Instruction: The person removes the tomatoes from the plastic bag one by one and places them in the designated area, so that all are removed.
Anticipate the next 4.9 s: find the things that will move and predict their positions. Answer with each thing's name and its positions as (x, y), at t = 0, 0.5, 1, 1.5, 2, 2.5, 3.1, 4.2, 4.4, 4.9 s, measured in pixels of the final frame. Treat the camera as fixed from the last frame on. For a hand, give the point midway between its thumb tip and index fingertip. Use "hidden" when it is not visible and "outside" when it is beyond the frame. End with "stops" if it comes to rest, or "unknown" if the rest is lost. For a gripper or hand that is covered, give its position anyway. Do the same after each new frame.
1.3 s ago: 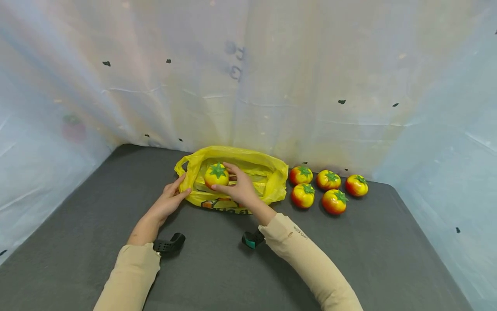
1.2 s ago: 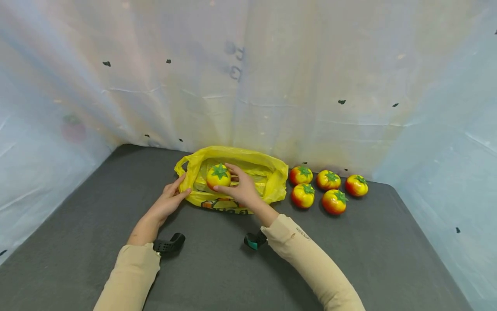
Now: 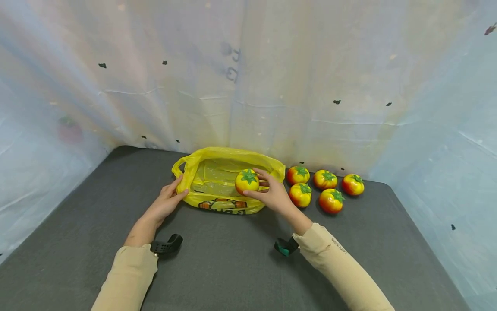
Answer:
yellow-red tomato with green stem: (247, 182) (261, 182) (273, 182) (287, 181) (300, 181) (315, 181) (330, 180) (353, 184) (355, 186) (361, 194)
right hand: (245, 180) (259, 180) (273, 180) (286, 178) (300, 179) (316, 178) (332, 177) (355, 180) (358, 182) (364, 191)

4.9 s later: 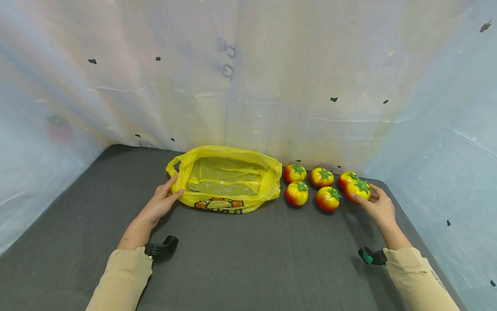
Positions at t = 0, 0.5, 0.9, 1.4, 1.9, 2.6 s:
yellow-red tomato with green stem: (357, 192) (356, 201) stops
right hand: (361, 189) (359, 198) (360, 200) (364, 198) (369, 184) (346, 180)

